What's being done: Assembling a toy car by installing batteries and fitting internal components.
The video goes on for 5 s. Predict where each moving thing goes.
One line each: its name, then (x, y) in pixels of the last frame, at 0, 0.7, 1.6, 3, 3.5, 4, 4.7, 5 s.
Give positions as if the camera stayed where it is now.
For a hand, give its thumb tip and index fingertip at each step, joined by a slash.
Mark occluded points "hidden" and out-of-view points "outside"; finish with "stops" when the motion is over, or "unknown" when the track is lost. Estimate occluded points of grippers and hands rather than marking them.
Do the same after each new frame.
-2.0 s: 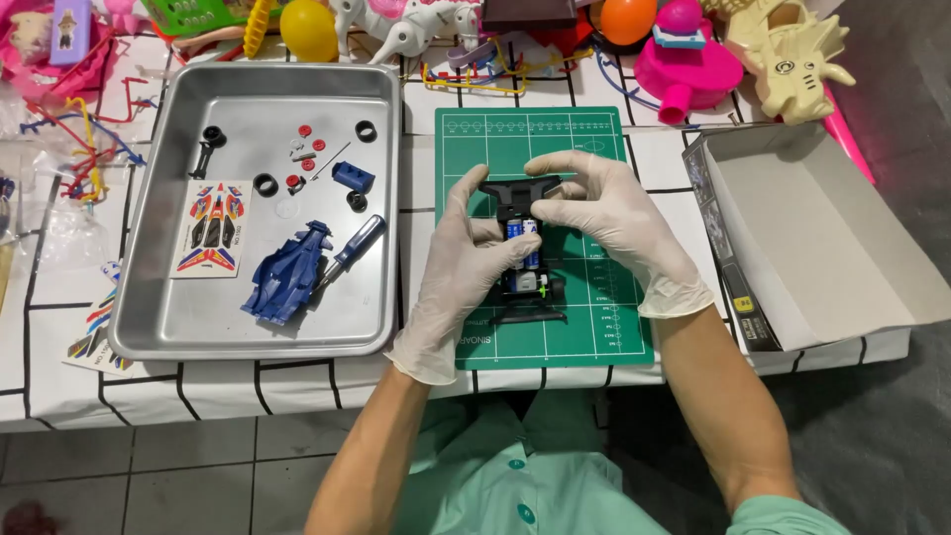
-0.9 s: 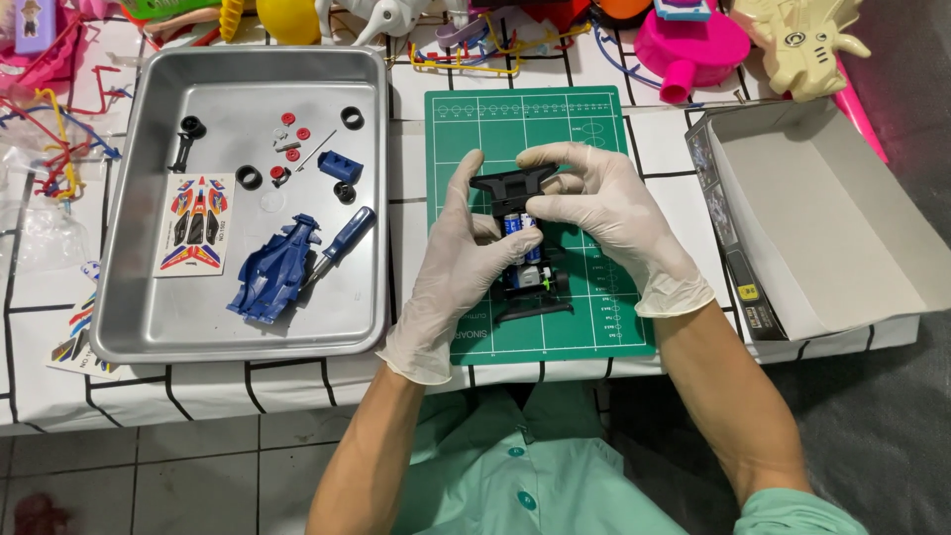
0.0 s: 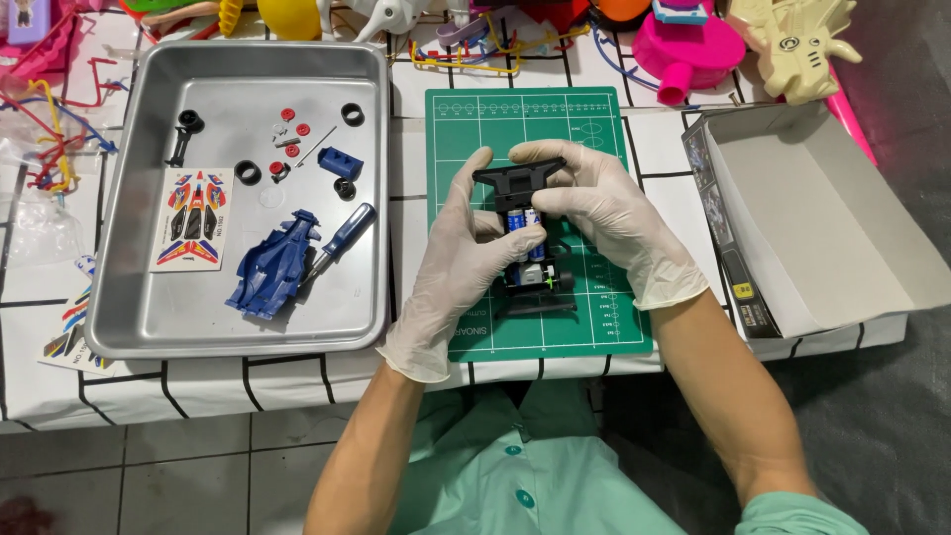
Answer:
black toy car chassis with batteries: (528, 241) (509, 222) (498, 231) hidden hidden (527, 244) (567, 237) (567, 237)
small black wheel hub: (190, 120) (190, 120) (190, 120) (190, 120) (220, 123) (392, 73) (601, 89) (586, 110)
left hand: (545, 240)/(487, 154) (535, 210)/(471, 149) (523, 236)/(485, 184) (484, 230)/(472, 214) (506, 236)/(488, 195) (528, 222)/(482, 162) (391, 128)/(403, 104) (345, 128)/(348, 118)
right hand: (523, 203)/(512, 150) (563, 153)/(553, 119) (571, 149)/(566, 117) (227, 127)/(177, 107) (232, 128)/(198, 117) (411, 100)/(383, 60) (589, 105)/(604, 54) (579, 120)/(577, 82)

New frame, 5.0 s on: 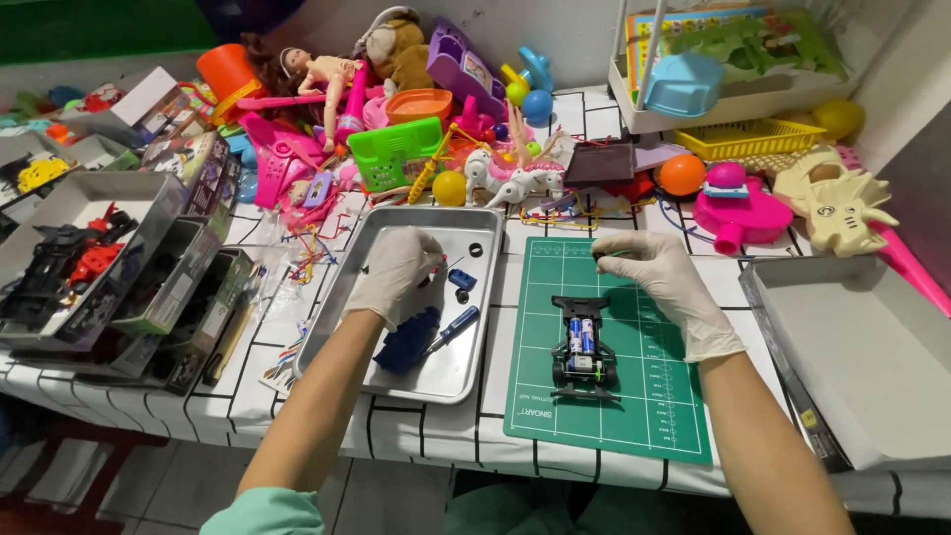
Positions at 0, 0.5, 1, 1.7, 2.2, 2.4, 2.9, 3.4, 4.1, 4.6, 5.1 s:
small black wheel hub: (599, 257) (598, 265) (603, 252) (628, 248) (610, 256) (613, 258) (618, 265) (611, 258) (602, 250) (581, 241) (587, 240)
thin metal axle: hidden hidden hidden (613, 236) hidden hidden hidden hidden hidden (601, 241) (593, 241)
left hand: (440, 258)/(443, 252) (451, 271)/(450, 270) (495, 229)/(495, 221) (610, 244)/(616, 230) (600, 257)/(604, 244) (607, 263)/(603, 241) (621, 270)/(615, 242) (611, 266)/(602, 249) (601, 258)/(600, 233) (580, 248)/(572, 224) (589, 247)/(584, 231)
right hand: (594, 263)/(594, 239) (596, 273)/(590, 248) (604, 262)/(599, 237) (627, 250)/(630, 226) (616, 263)/(608, 246) (620, 264)/(612, 249) (621, 271)/(623, 255) (599, 265)/(599, 255) (652, 225)/(655, 216) (608, 254)/(597, 253) (604, 252)/(589, 252)

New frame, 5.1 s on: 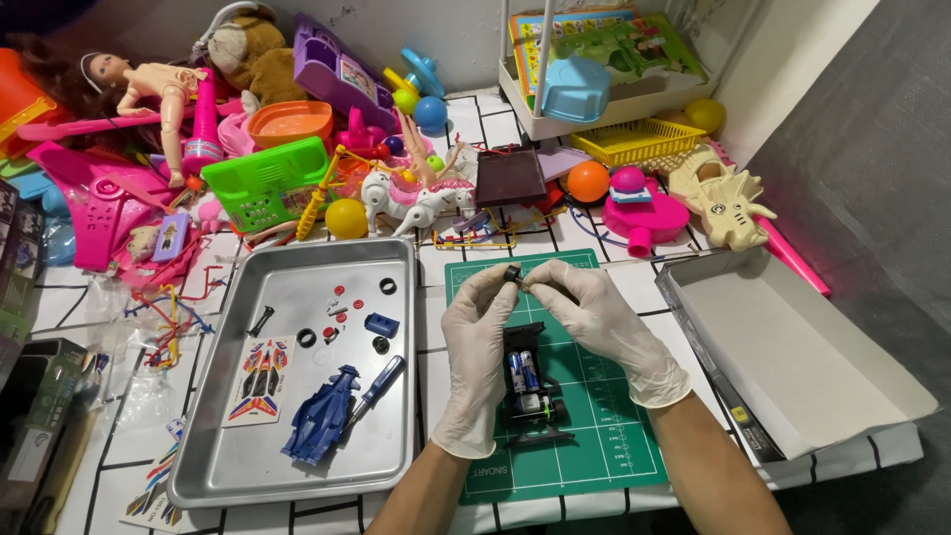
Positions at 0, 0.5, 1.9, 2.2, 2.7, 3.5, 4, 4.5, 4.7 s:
left hand: (516, 282)/(507, 263) (503, 276)/(503, 264) (501, 277)/(502, 266) (502, 277)/(503, 266) (499, 278)/(500, 265) (506, 275)/(484, 253) (507, 285)/(495, 267) (509, 279)/(504, 261) (504, 277)/(488, 263)
right hand: (533, 286)/(518, 288) (531, 282)/(514, 288) (531, 281)/(516, 286) (531, 281)/(516, 287) (525, 281)/(502, 286) (512, 289)/(503, 299) (517, 287)/(496, 301) (519, 279)/(503, 296) (510, 286)/(499, 296)

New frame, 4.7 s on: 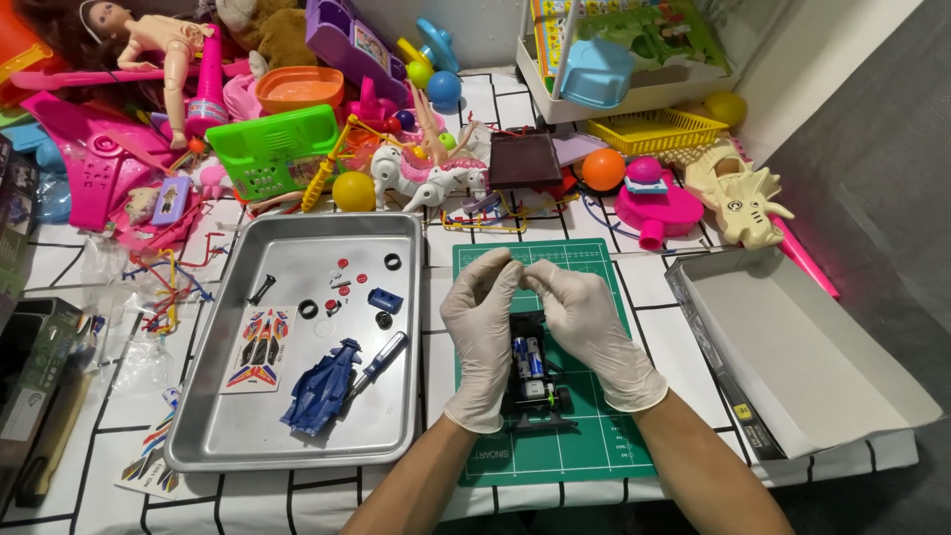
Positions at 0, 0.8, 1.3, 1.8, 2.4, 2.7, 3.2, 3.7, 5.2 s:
left hand: (521, 262)/(505, 247) (528, 256)/(519, 241) (521, 259)/(509, 246) (520, 252)/(523, 237) (517, 256)/(511, 242) (511, 259)/(511, 243) (521, 258)/(510, 240) (516, 259)/(513, 247) (510, 253)/(514, 239)
right hand: (525, 272)/(513, 282) (535, 264)/(518, 277) (535, 268)/(520, 277) (543, 260)/(526, 269) (534, 266)/(521, 274) (528, 272)/(512, 281) (522, 274)/(510, 283) (518, 274)/(509, 292) (528, 263)/(519, 278)

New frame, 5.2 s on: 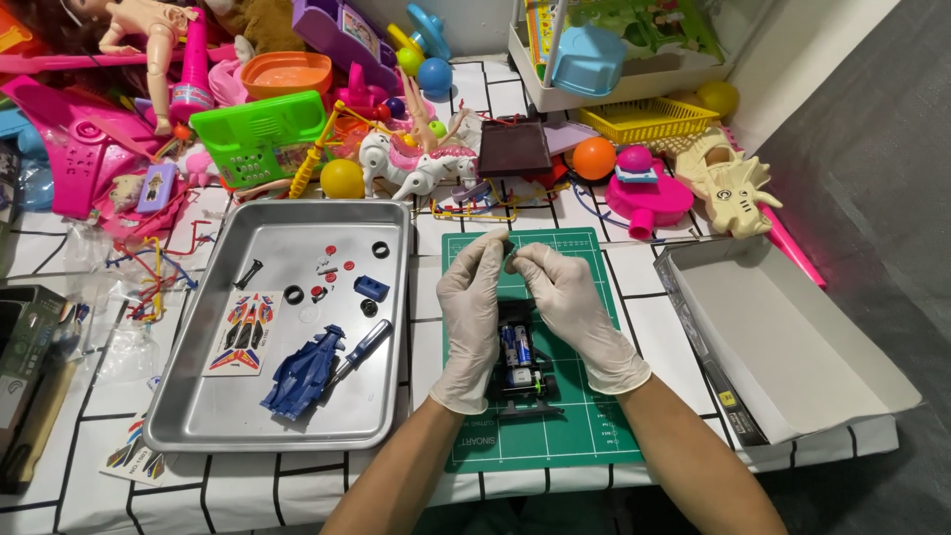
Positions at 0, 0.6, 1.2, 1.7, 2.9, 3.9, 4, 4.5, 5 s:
black rubber tire: (380, 250) (380, 250) (380, 250) (380, 250) (381, 249) (496, 246) (498, 249) (508, 251) (510, 254)
left hand: (496, 241)/(500, 227) (502, 245)/(505, 234) (505, 245)/(505, 233) (504, 249)/(506, 238) (381, 258)/(387, 250) (490, 247)/(488, 228) (493, 246)/(491, 230) (509, 256)/(503, 231) (517, 264)/(504, 238)

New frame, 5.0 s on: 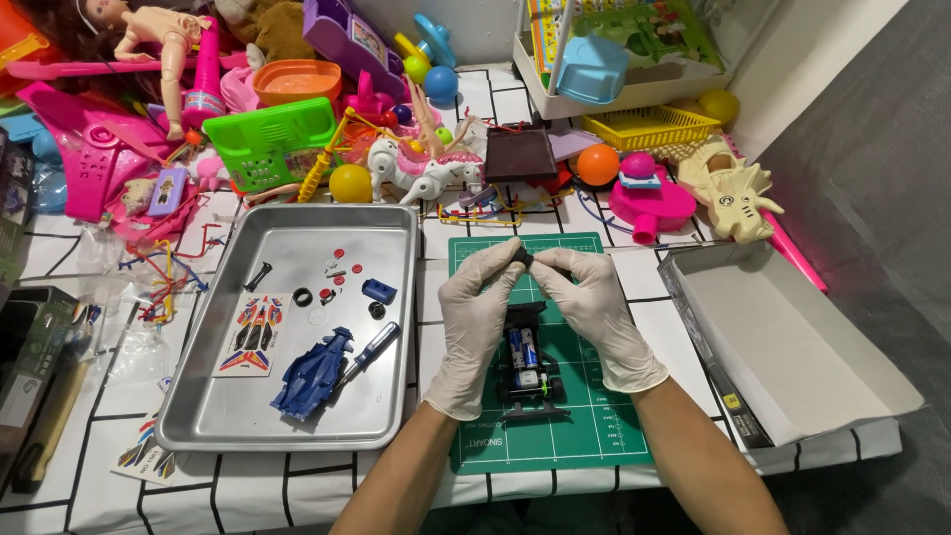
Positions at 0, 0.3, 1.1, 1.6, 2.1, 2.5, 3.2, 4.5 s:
left hand: (527, 265)/(514, 240) (522, 263)/(512, 240) (519, 265)/(515, 247) (527, 264)/(523, 232) (529, 273)/(529, 228) (522, 260)/(521, 235) (521, 262)/(523, 238) (523, 256)/(530, 238)

